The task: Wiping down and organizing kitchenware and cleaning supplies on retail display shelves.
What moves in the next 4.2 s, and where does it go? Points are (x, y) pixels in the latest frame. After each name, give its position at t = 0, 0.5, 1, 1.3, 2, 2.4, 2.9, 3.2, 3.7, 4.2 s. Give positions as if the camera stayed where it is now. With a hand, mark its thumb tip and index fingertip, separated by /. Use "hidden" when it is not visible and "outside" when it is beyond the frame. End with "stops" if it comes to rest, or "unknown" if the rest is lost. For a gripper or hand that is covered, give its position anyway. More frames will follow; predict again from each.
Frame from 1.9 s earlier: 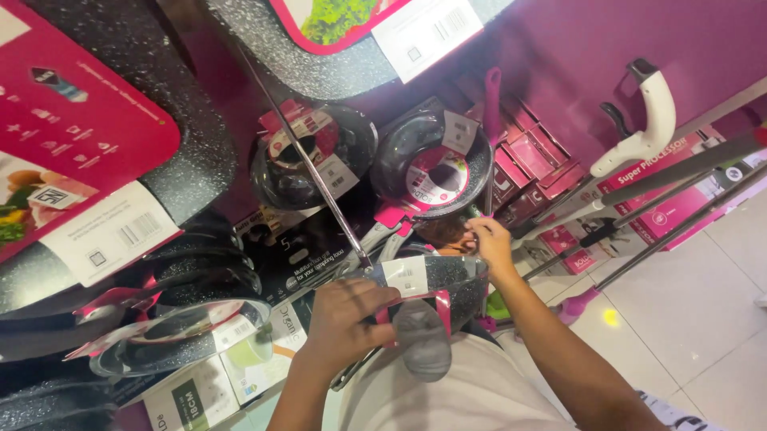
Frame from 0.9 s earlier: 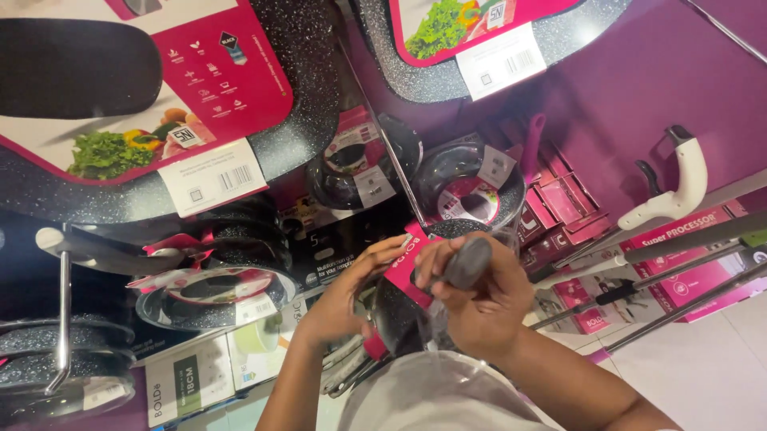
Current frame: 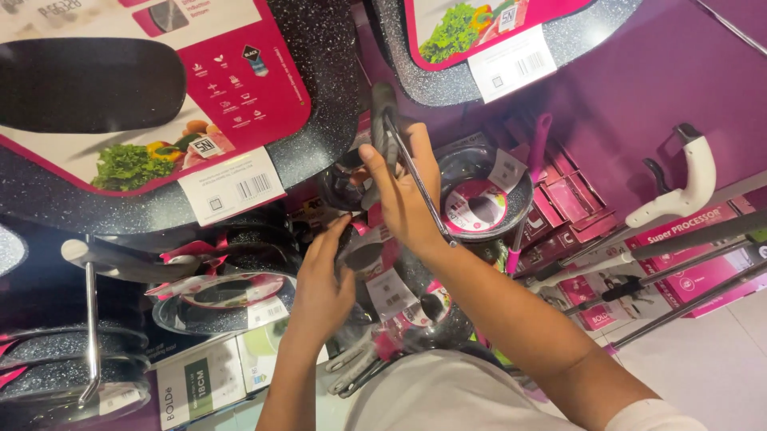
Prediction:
black speckled saucepan with grey handle and pink sleeve: (378, 269) (377, 249) (374, 255) (376, 260) (375, 227) (394, 209) (401, 206) stops
black speckled saucepan with grey handle and pink sleeve: (477, 192) (477, 192) (474, 193) (479, 171) (492, 174) (499, 189) (471, 218) (470, 233) (458, 265) (447, 282)
left hand: (343, 273)/(348, 215) (321, 242)/(338, 208) (316, 233)/(337, 210) (322, 230)/(345, 209) (334, 215)/(347, 180) (360, 191)/(353, 170) (376, 190)/(359, 163) (403, 198)/(360, 166) (471, 303)/(445, 254) (435, 276)/(411, 289)
right hand: (363, 145)/(378, 136) (399, 199)/(410, 175) (484, 242)/(477, 243) (500, 218)/(500, 221) (539, 213)/(535, 221) (521, 230)/(525, 233) (488, 278)/(486, 279) (464, 285)/(466, 286) (456, 278)/(478, 279) (431, 265)/(432, 230)

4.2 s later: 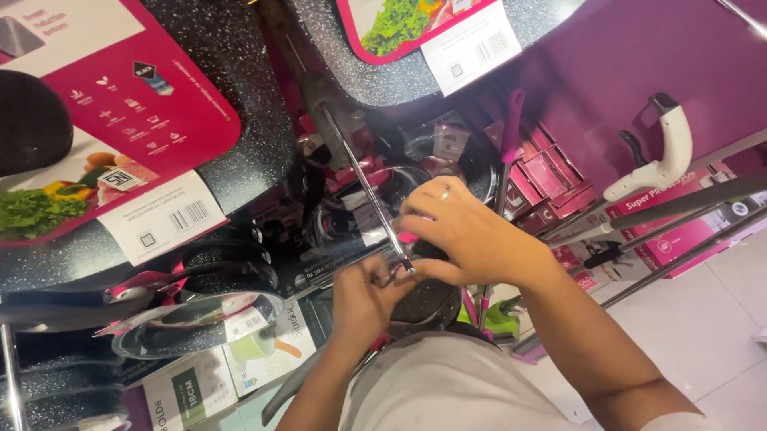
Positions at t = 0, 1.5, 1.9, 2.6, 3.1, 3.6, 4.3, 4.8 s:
black speckled saucepan with grey handle and pink sleeve: (422, 287) (467, 307) (464, 302) (452, 298) (454, 313) (463, 297) (454, 331) (452, 340)
orange cleaning cloth: hidden (475, 253) (457, 249) (486, 244) (507, 282) (503, 305) (503, 272) (502, 245)
left hand: (413, 275)/(388, 291) (457, 364)/(450, 350) (427, 362)/(424, 321) (445, 324)/(423, 322) (454, 320)/(438, 314) (459, 302)/(438, 301) (461, 325)/(439, 318) (461, 337)/(432, 330)
right hand: (405, 270)/(403, 232) (525, 248)/(511, 280) (461, 245)/(458, 246) (499, 242)/(502, 246) (477, 333)/(482, 287) (475, 336)/(478, 315) (468, 280)/(512, 230) (514, 266)/(522, 235)

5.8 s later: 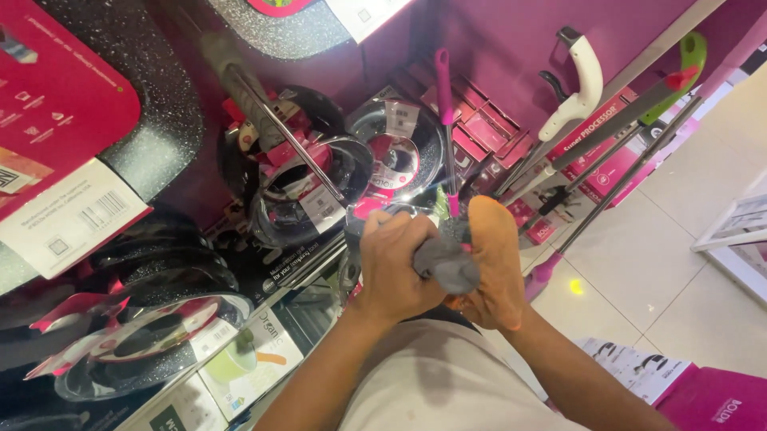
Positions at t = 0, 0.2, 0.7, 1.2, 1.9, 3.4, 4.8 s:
black speckled saucepan with grey handle and pink sleeve: (431, 257) (424, 259) (410, 258) (425, 276) (432, 236) (353, 264) (342, 188)
black speckled saucepan with clear lid and grey handle: (394, 150) (394, 150) (394, 150) (394, 150) (394, 150) (394, 150) (475, 164)
orange cleaning cloth: (494, 254) (508, 236) (488, 254) (468, 271) (488, 248) (418, 213) (506, 225)
left hand: (469, 260)/(432, 254) (440, 269)/(411, 266) (430, 321)/(419, 296) (424, 271)/(394, 264) (443, 256)/(418, 282) (351, 195)/(339, 205) (311, 157)/(248, 147)
right hand: (445, 257)/(451, 222) (476, 222)/(474, 194) (425, 303)/(418, 316) (460, 316)/(432, 271) (518, 255)/(510, 276) (417, 226)/(407, 180) (511, 204)/(522, 208)

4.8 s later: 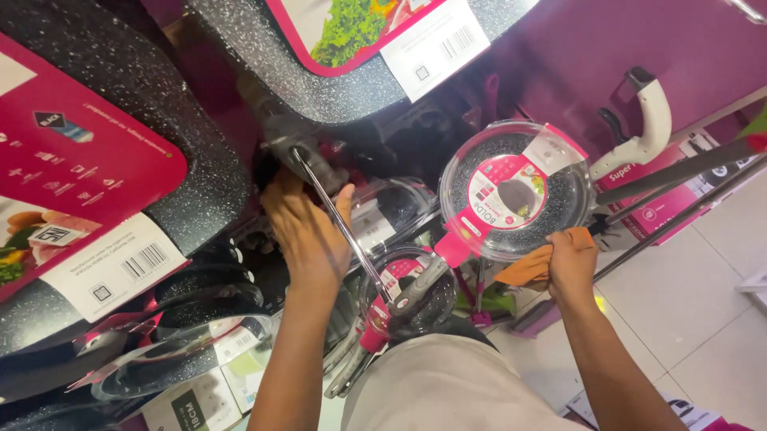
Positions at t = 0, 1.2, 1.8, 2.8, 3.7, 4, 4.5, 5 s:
black speckled saucepan with grey handle and pink sleeve: (378, 218) (364, 230) (364, 230) (364, 230) (364, 230) (364, 230) (364, 230) hidden
black speckled saucepan with clear lid and grey handle: (515, 192) (514, 303) (487, 313) (452, 324) (423, 322) (424, 307) (407, 297) (374, 227)
orange cleaning cloth: (542, 261) (506, 235) (489, 312) (455, 280) (505, 303) (481, 289) (474, 263) (475, 245)
left hand: (350, 184)/(289, 171) (452, 293)/(435, 322) (451, 284)/(429, 302) (499, 394)/(485, 346) (445, 341)/(433, 330) (435, 318)/(405, 318) (398, 255)/(397, 270) (338, 183)/(338, 196)
right hand: (549, 239)/(561, 245) (517, 245)/(497, 273) (508, 313)/(480, 299) (466, 305)/(449, 272) (511, 321)/(482, 294) (456, 288)/(461, 275) (440, 259)/(449, 254) (471, 221)/(475, 237)

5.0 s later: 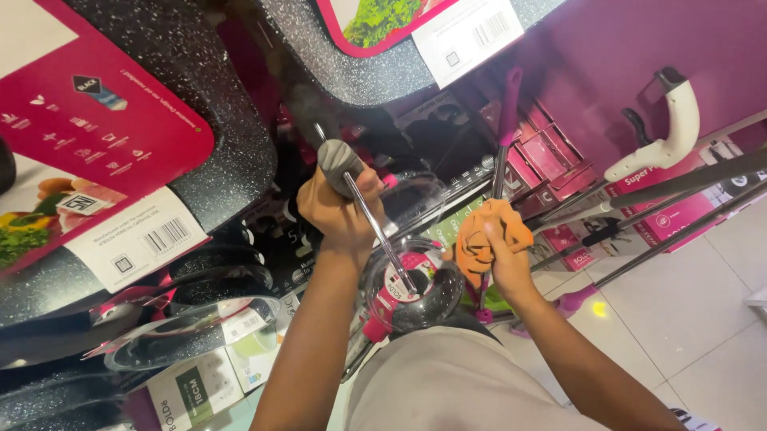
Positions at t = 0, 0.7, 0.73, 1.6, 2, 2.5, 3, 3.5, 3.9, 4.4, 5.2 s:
black speckled saucepan with clear lid and grey handle: (389, 215) (386, 216) (385, 216) (302, 282) stops
speckled pan with clear lid and round pink label: (416, 285) (416, 285) (416, 285) (425, 280) (416, 280) (419, 283) (408, 288) (383, 310) (382, 309) (384, 309) (404, 297)
orange cleaning cloth: (489, 239) (415, 279) (414, 280) (421, 290) (415, 289) (419, 290) (409, 300) (385, 321) (382, 321) (385, 320) (403, 310)
mop with pink grip and steel pole: (501, 165) (501, 165) (501, 165) (501, 165) (501, 165) (501, 165) (501, 165) (501, 165) (423, 227) (436, 253) (477, 297)
left hand: (359, 168)/(356, 182) (364, 180)/(331, 161) (362, 183)/(331, 165) (418, 308)/(414, 290) (391, 325)/(355, 294) (382, 310)/(368, 296) (371, 312)/(355, 295) (345, 332)/(328, 311) (341, 332)/(325, 313) (341, 326)/(335, 310) (362, 306)/(354, 289)
right hand: (486, 215)/(489, 232) (400, 280)/(413, 270) (402, 280)/(414, 270) (447, 253)/(454, 236) (441, 267)/(454, 252) (445, 269)/(450, 264) (439, 282)/(444, 280) (443, 280)/(451, 265) (423, 255)/(428, 245) (427, 276)/(433, 272) (462, 308)/(464, 320)

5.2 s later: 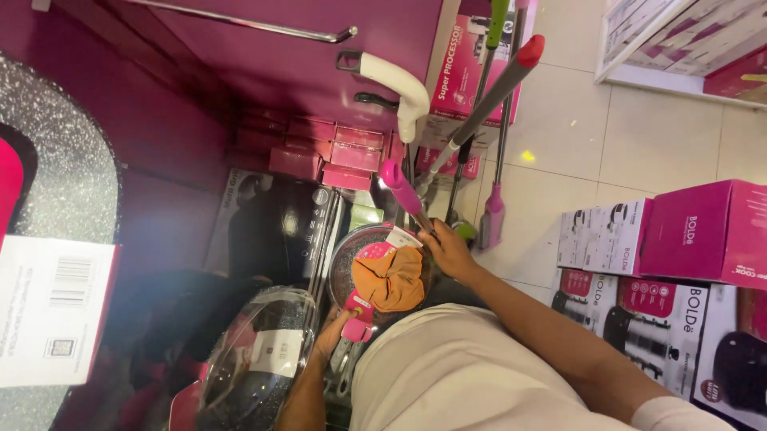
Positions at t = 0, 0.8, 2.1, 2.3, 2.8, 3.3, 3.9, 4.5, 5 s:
speckled pan with clear lid and round pink label: (379, 269) (385, 261) (385, 262) (382, 259) (382, 259) (384, 255) stops
orange cleaning cloth: (388, 279) (393, 269) (393, 272) (391, 267) (393, 266) (394, 264) (389, 266) (371, 238) (391, 230)
mop with pink grip and steel pole: (419, 215) (480, 238) (492, 231) (483, 216) (463, 162) (449, 130) stops
left hand: (355, 310)/(340, 303) (362, 300)/(352, 292) (357, 300)/(358, 292) (355, 296)/(360, 295) (355, 292)/(361, 294) (356, 292)/(362, 293) (356, 293)/(345, 291) (351, 290)/(338, 285) (378, 298)/(344, 307)
right hand: (421, 233)/(432, 239) (463, 248)/(470, 258) (470, 239)/(488, 255) (465, 233)/(486, 208) (453, 184)/(455, 184) (442, 160)/(460, 154) (408, 274)/(377, 255) (392, 244)/(383, 234) (416, 228)/(410, 219)

